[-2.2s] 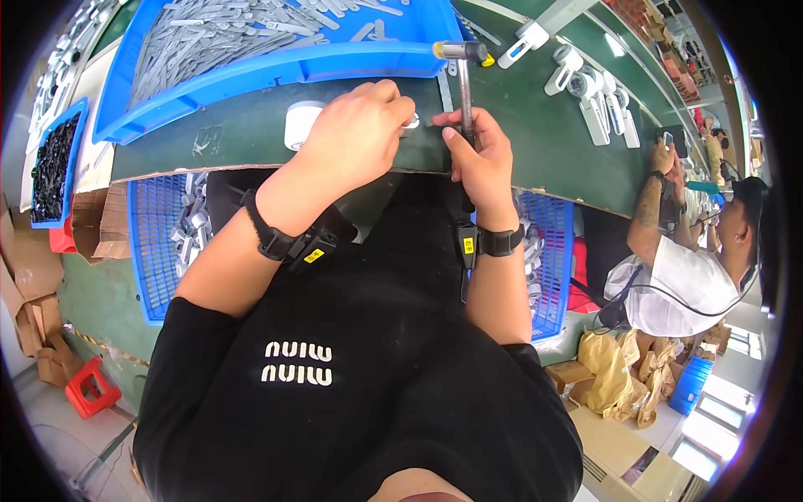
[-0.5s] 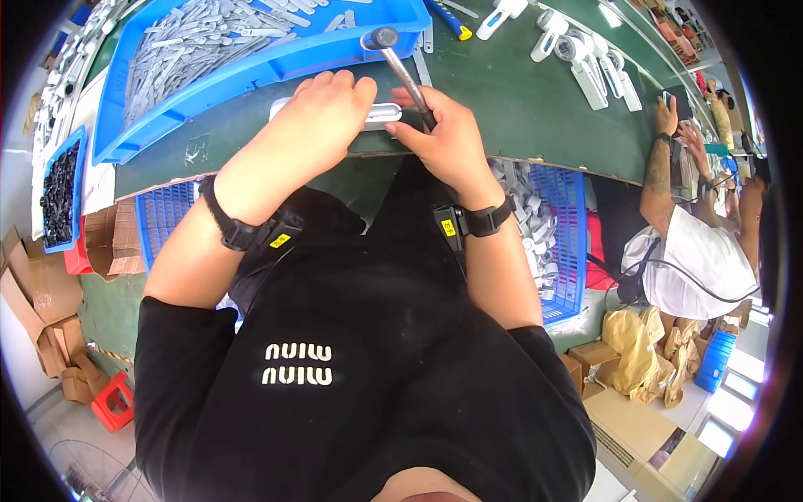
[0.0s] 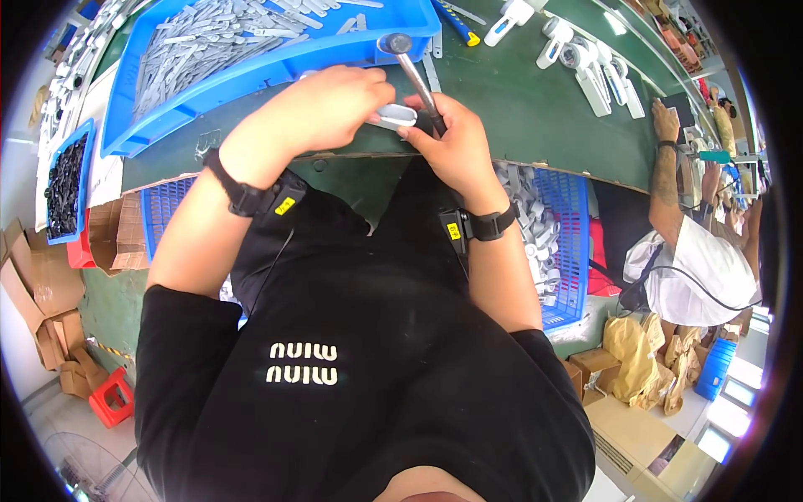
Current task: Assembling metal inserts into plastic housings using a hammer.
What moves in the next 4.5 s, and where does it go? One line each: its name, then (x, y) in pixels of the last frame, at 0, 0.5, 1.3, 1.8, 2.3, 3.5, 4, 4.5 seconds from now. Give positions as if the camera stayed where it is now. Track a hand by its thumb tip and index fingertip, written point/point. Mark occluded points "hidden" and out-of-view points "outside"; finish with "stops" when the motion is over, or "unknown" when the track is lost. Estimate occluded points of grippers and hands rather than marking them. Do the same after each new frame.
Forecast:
small mallet with yellow and black head: (417, 83) (425, 90) (424, 91) (441, 84) (449, 92) (463, 100) (473, 99) (510, 83)
white plastic fan housing: (361, 105) (349, 118) (347, 120) (350, 118) (346, 124) (353, 124) (353, 124) (360, 125)
flat gray insert strip: hidden hidden hidden hidden hidden hidden (241, 26) (454, 110)
left hand: (372, 117)/(379, 107) (378, 113)/(377, 108) (74, 155)/(61, 156) (401, 137)/(407, 96) (410, 139)/(406, 117) (254, 34)/(258, 27) (251, 30)/(253, 25) (368, 122)/(364, 95)
right hand: (403, 130)/(408, 107) (416, 131)/(419, 110) (410, 134)/(412, 109) (433, 134)/(427, 101) (437, 138)/(431, 114) (441, 130)/(435, 115) (439, 126)/(435, 112) (469, 106)/(465, 110)

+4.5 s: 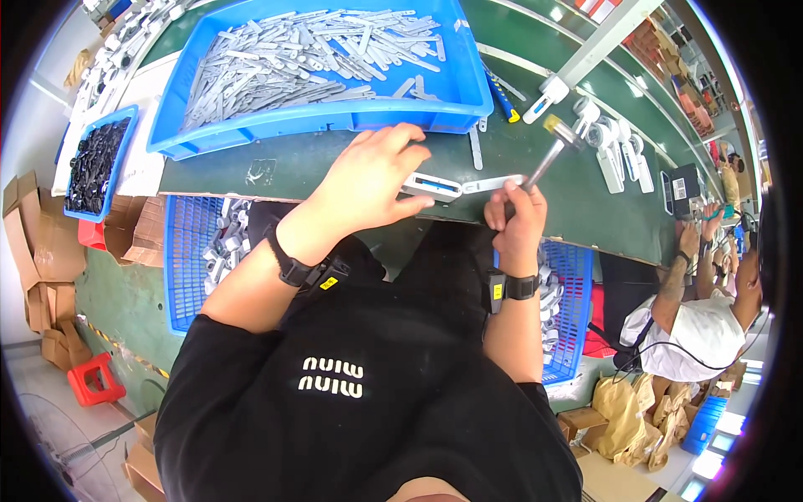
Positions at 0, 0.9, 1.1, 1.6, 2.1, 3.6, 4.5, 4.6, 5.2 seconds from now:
small mallet with yellow and black head: (543, 164) (527, 162) (530, 163) (488, 160) (479, 160) (462, 158) (498, 213) (519, 216) (499, 227)
flat gray insert strip: (492, 183) (476, 182) (477, 182) (432, 176) (427, 179) (435, 181) (440, 183) (440, 183) (431, 195)
left hand: (420, 185)/(422, 160) (406, 194)/(414, 166) (411, 194)/(410, 172) (416, 190)/(411, 161) (418, 190)/(411, 163) (428, 196)/(429, 182) (421, 188)/(427, 186) (422, 188)/(428, 186) (402, 191)/(431, 182)
right hand: (506, 181)/(502, 184) (499, 177)/(489, 183) (497, 176)/(493, 189) (459, 172)/(462, 194) (453, 177)/(456, 201) (453, 180)/(458, 186) (509, 243)/(507, 207) (511, 248)/(516, 208) (506, 255)/(506, 219)

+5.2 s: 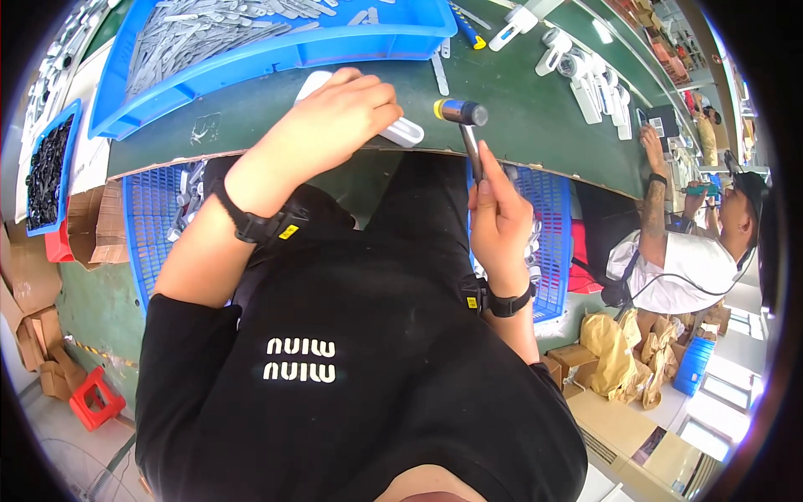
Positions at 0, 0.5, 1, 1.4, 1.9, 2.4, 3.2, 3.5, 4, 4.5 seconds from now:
small mallet with yellow and black head: (474, 153) (438, 151) (427, 120) (427, 117) (446, 99) (408, 119) (373, 123) (348, 133) (359, 126) (468, 102)
white plastic fan housing: (360, 110) (366, 96) (379, 101) stops
flat gray insert strip: (395, 124) (347, 107) (358, 103) (356, 102) (350, 108) stops
left hand: (361, 122)/(393, 109) (344, 118)/(345, 102) (348, 118)/(353, 105) (347, 116)/(352, 103) (350, 117)/(348, 105) (350, 120)/(336, 88) (349, 120)/(330, 77) (345, 119)/(326, 73) (349, 122)/(312, 61) (345, 120)/(339, 102)
right hand: (485, 183)/(481, 144) (448, 185)/(446, 142) (444, 152)/(444, 112) (451, 148)/(446, 107) (452, 143)/(451, 103) (427, 152)/(416, 110) (403, 154)/(389, 113) (384, 166)/(360, 122) (384, 163)/(369, 121) (460, 143)/(462, 105)

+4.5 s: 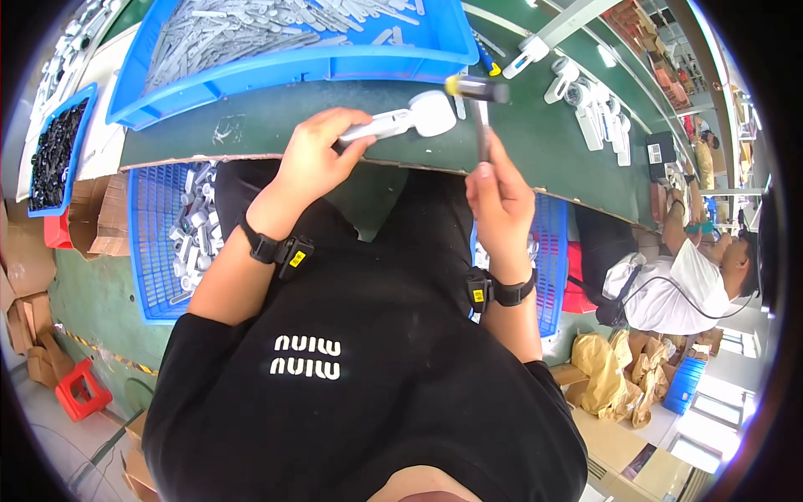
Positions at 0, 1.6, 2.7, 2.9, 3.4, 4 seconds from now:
small mallet with yellow and black head: (483, 128) (498, 97) (463, 89) (460, 92) (453, 96) (443, 99)
left hand: (367, 137)/(363, 119) outside (396, 129)/(389, 110) (400, 130)/(392, 111) (400, 131)/(387, 118) (410, 134)/(412, 120)
right hand: (474, 167)/(477, 131) (487, 118)/(489, 99) (438, 113)/(440, 122) (439, 116)/(442, 126) (438, 116)/(444, 119) (432, 120)/(435, 129)

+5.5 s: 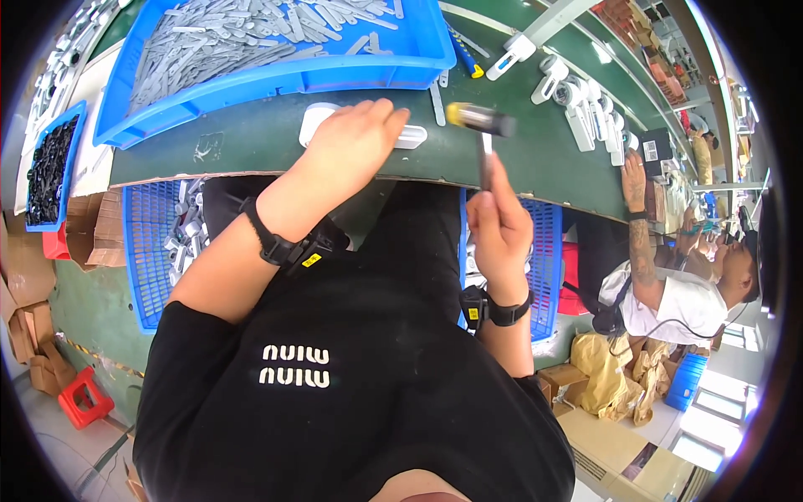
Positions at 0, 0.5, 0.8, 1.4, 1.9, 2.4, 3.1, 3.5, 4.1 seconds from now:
small mallet with yellow and black head: (486, 159) (473, 176) (448, 166) (447, 140) (429, 146) (471, 125) (463, 161) (402, 153) (415, 150)
white plastic fan housing: (363, 131) (363, 131) (381, 128) stops
flat gray insert strip: (400, 132) (358, 154) (360, 139) (365, 130) (365, 129) (365, 128) (354, 133) stops
left hand: (381, 143)/(391, 129) (368, 158)/(366, 121) (363, 155)/(356, 120) (356, 146)/(360, 130) (358, 144)/(360, 132) (359, 144)/(360, 133) (360, 145)/(354, 117) (359, 144)/(349, 112) (363, 145)/(344, 108)
right hand: (476, 194)/(482, 153) (473, 202)/(479, 164) (452, 196)/(451, 156) (456, 178)/(449, 141) (452, 174)/(451, 132) (447, 173)/(447, 136) (449, 187)/(457, 147) (425, 185)/(418, 145) (440, 184)/(428, 149)

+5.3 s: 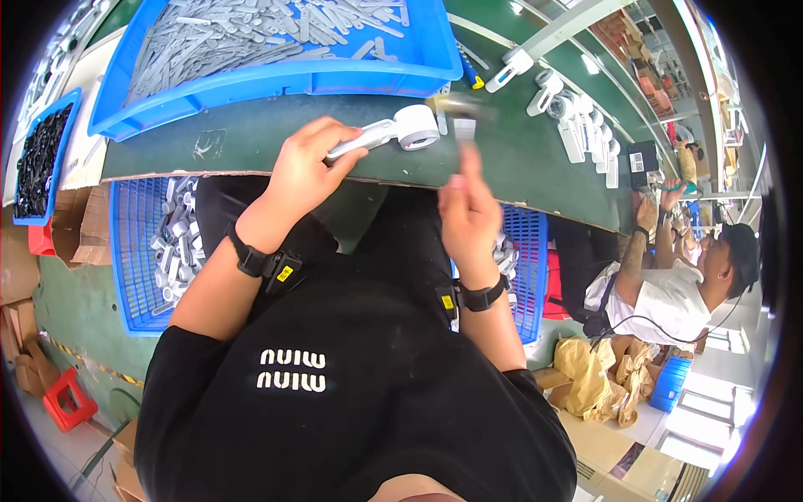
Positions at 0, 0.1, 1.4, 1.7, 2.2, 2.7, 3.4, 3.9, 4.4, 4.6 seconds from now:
small mallet with yellow and black head: (465, 141) (426, 152) (565, 150) (457, 144) (442, 117) (421, 120) (449, 130) (491, 151) (471, 129) (459, 123)
white plastic fan housing: (508, 70) (508, 70) (529, 97) (381, 165) (378, 148) (368, 150) (377, 155) (376, 153) (371, 153) (368, 153)
flat gray insert strip: hidden hidden hidden hidden hidden hidden hidden (401, 108) (403, 147) (396, 146)
left hand: (362, 152)/(358, 134) (362, 152)/(357, 135) (198, 272)/(186, 278) (194, 268)/(183, 269) (196, 276)/(190, 272) (194, 158)/(189, 165) (298, 33)/(301, 29) (362, 96)/(350, 82) (386, 158)/(367, 135) (381, 158)/(368, 136)
right hand: (439, 179)/(440, 146) (432, 179)/(431, 146) (526, 137)/(538, 116) (435, 163)/(421, 136) (421, 158)/(408, 137) (402, 160)/(406, 141) (422, 145)/(418, 145) (438, 152)/(449, 122) (428, 145)/(429, 144) (419, 141)/(421, 141)

